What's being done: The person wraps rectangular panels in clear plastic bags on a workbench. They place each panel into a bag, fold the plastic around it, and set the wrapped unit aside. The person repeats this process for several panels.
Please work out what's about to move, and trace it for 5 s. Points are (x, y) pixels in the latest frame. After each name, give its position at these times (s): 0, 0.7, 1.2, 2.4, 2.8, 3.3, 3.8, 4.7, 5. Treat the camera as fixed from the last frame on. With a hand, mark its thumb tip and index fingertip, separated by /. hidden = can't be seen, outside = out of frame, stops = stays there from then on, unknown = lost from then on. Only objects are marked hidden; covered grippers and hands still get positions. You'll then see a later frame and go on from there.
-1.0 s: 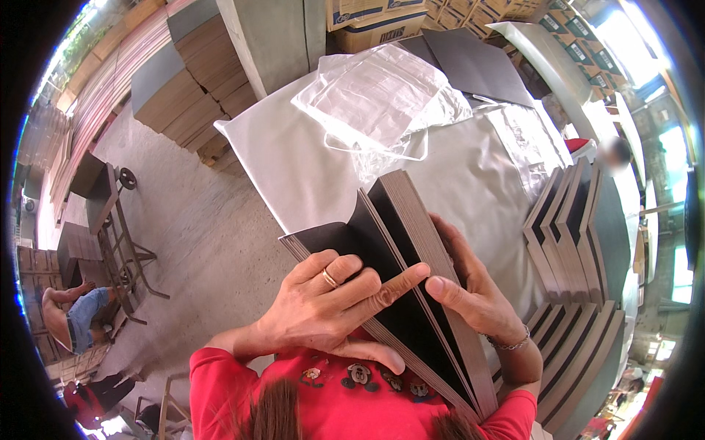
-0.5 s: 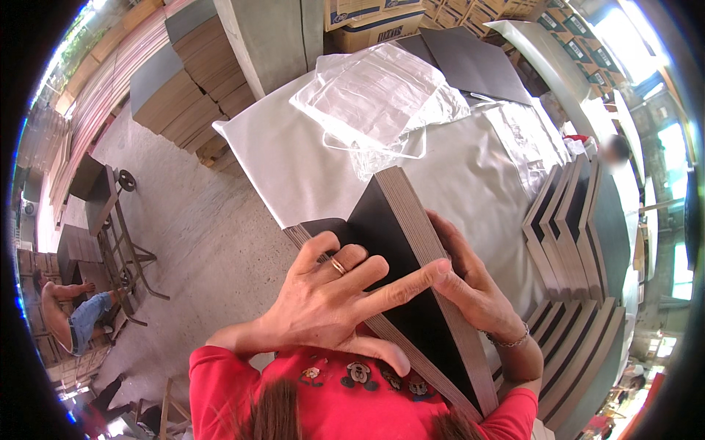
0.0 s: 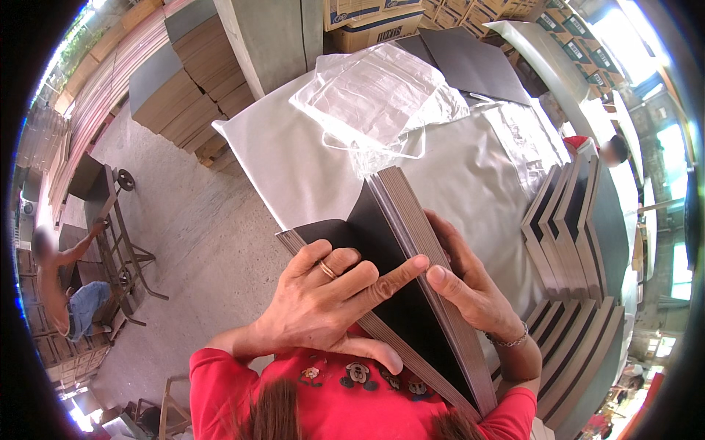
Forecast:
left hand: (398, 367)/(413, 260) (388, 367)/(403, 268) (383, 371)/(402, 272) (372, 373)/(403, 263) (372, 378)/(396, 272) (397, 362)/(426, 251) (391, 364)/(411, 259) (383, 361)/(402, 266) (395, 353)/(381, 278)

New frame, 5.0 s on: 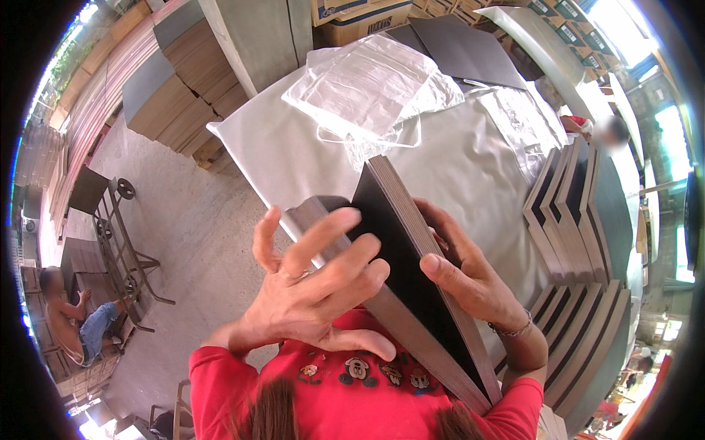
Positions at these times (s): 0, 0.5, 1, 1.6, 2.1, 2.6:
left hand: (396, 344)/(377, 268) (396, 351)/(412, 240) (386, 354)/(401, 248) (397, 348)/(415, 238) (391, 346)/(407, 243) (385, 344)/(401, 247)

